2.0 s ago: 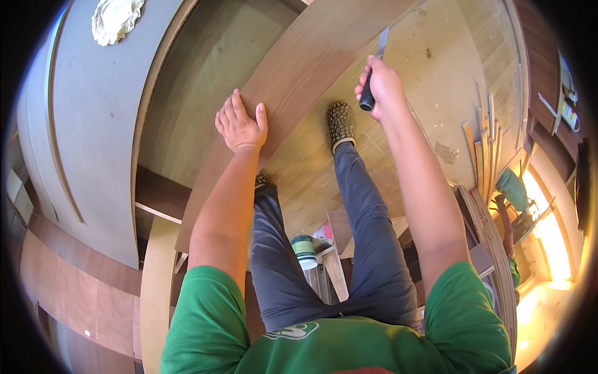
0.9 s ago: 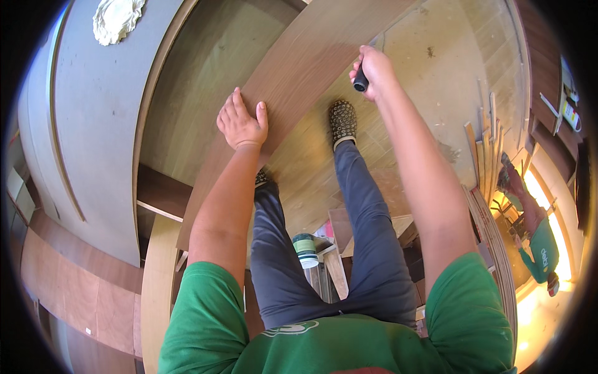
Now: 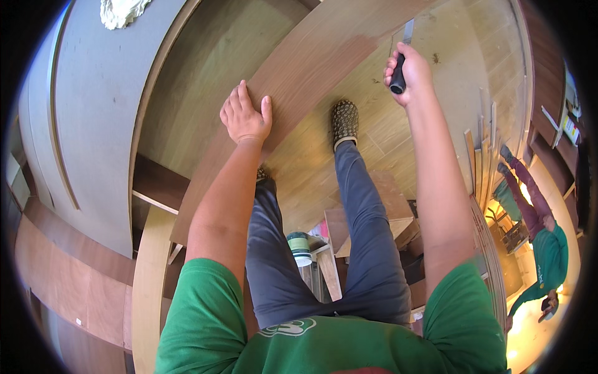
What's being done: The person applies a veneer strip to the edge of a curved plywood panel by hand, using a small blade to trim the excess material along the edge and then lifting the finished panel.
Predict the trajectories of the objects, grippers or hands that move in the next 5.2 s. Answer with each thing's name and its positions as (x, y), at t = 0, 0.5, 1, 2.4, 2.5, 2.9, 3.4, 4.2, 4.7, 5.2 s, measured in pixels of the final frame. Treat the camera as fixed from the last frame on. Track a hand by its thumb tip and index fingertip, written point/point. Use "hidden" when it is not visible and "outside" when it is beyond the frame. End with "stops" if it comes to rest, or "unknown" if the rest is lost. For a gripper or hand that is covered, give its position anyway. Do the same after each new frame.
black-handled metal file: (404, 53) (395, 66) (373, 71) (371, 78) (369, 77) (361, 78) (357, 80) (340, 95) (364, 109) (331, 176)
right hand: (394, 45)/(390, 54) (391, 58)/(387, 69) (368, 58)/(365, 67) (367, 68)/(361, 77) (365, 65)/(358, 75) (362, 62)/(356, 73) (358, 67)/(352, 78) (338, 87)/(327, 96) (356, 109)/(351, 120) (318, 185)/(322, 187)

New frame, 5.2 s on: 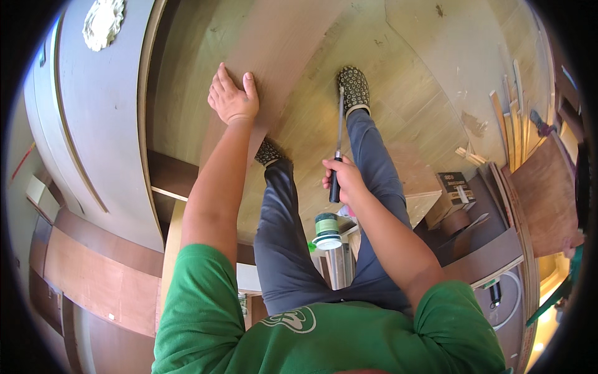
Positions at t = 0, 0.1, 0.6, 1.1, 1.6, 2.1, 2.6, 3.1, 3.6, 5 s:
black-handled metal file: (338, 150) (331, 148) (321, 141) (322, 137) (324, 136) (324, 137) (321, 137) (322, 137) (330, 135) (357, 27)
left hand: (249, 74)/(220, 65) (247, 74)/(218, 66) (315, 38)/(303, 18) (335, 19)/outside (333, 27)/(323, 24) (325, 27)/(326, 22) (353, 17)/(359, 4) (328, 24)/(333, 14) (387, 17)/outside (250, 74)/(231, 69)
right hand: (325, 160)/(330, 162) (317, 162)/(323, 163) (307, 157)/(312, 159) (307, 154)/(312, 156) (308, 153)/(313, 155) (308, 153)/(313, 154) (307, 153)/(312, 155) (307, 152)/(312, 153) (319, 141)/(318, 148) (358, 19)/(347, 31)

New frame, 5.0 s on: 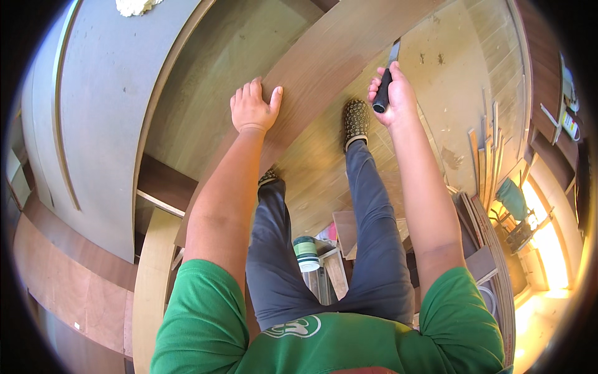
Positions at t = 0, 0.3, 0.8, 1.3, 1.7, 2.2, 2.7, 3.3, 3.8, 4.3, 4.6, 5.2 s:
black-handled metal file: (390, 70) (391, 69) (392, 73) (376, 80) (378, 80) (377, 89) (358, 96) (356, 103) (342, 107) (345, 113) (362, 101) (379, 77)
right hand: (392, 63)/(380, 71) (390, 61)/(383, 68) (388, 63)/(382, 71) (375, 66)/(370, 74) (378, 65)/(373, 74) (374, 77)/(369, 87) (360, 81)/(355, 89) (352, 90)/(347, 99) (341, 92)/(336, 101) (344, 105)/(339, 111) (364, 99)/(351, 103) (373, 71)/(364, 80)

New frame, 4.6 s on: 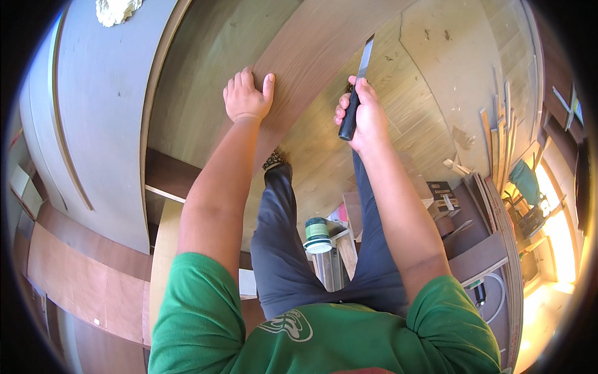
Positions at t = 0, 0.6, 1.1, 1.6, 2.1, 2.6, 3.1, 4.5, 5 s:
black-handled metal file: (359, 82) (376, 55) (390, 39) (401, 29) (337, 92) (325, 101) (319, 103) (286, 142) (293, 135)
right hand: (361, 79)/(347, 85) (369, 49)/(359, 59) (382, 32)/(375, 41) (395, 20)/(388, 29) (342, 79)/(328, 89) (325, 87)/(317, 99) (319, 87)/(309, 97) (284, 132)/(279, 141) (292, 124)/(284, 134)

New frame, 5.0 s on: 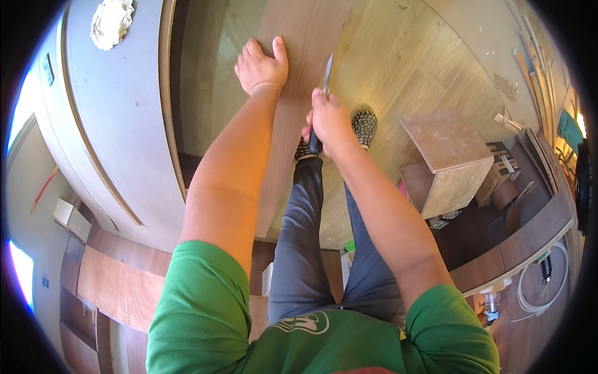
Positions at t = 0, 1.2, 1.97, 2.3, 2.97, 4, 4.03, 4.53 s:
black-handled metal file: (321, 99) (326, 95) (327, 103) (327, 104) (368, 162) (315, 109) (316, 110) (318, 113)
left hand: (279, 41)/(256, 43) (277, 40)/(254, 42) (277, 40)/(255, 42) (278, 40)/(255, 42) (276, 36)/(249, 36) (284, 115)/(264, 95) stops
right hand: (317, 87)/(312, 101) (320, 80)/(316, 94) (321, 87)/(319, 103) (320, 87)/(319, 101) (358, 171)/(360, 172) (307, 105)/(306, 115) (307, 105)/(306, 115) (312, 103)/(308, 116)

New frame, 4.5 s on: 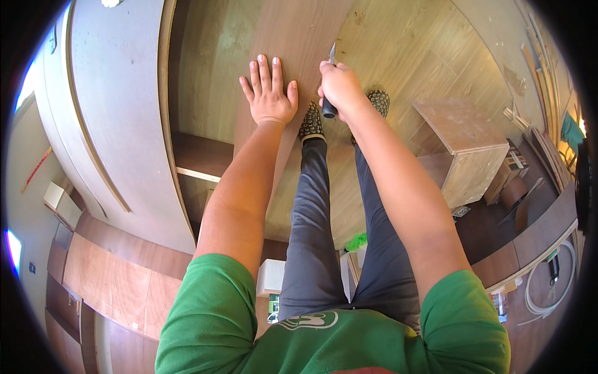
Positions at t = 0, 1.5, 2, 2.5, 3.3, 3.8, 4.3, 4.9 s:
black-handled metal file: (331, 74) (329, 95) (366, 46) (342, 163) (340, 152) (340, 153) (323, 153) (334, 108)
left hand: (293, 82)/(274, 59) (293, 85)/(275, 62) (292, 85)/(274, 62) (308, 57)/(285, 30) outside outside (303, 16)/outside (304, 18)/outside
right hand: (325, 62)/(319, 77) (317, 90)/(317, 105) (356, 48)/(351, 61) (329, 176)/(334, 179) (338, 154)/(330, 162) (333, 162)/(330, 159) (324, 159)/(321, 145) (330, 110)/(320, 123)

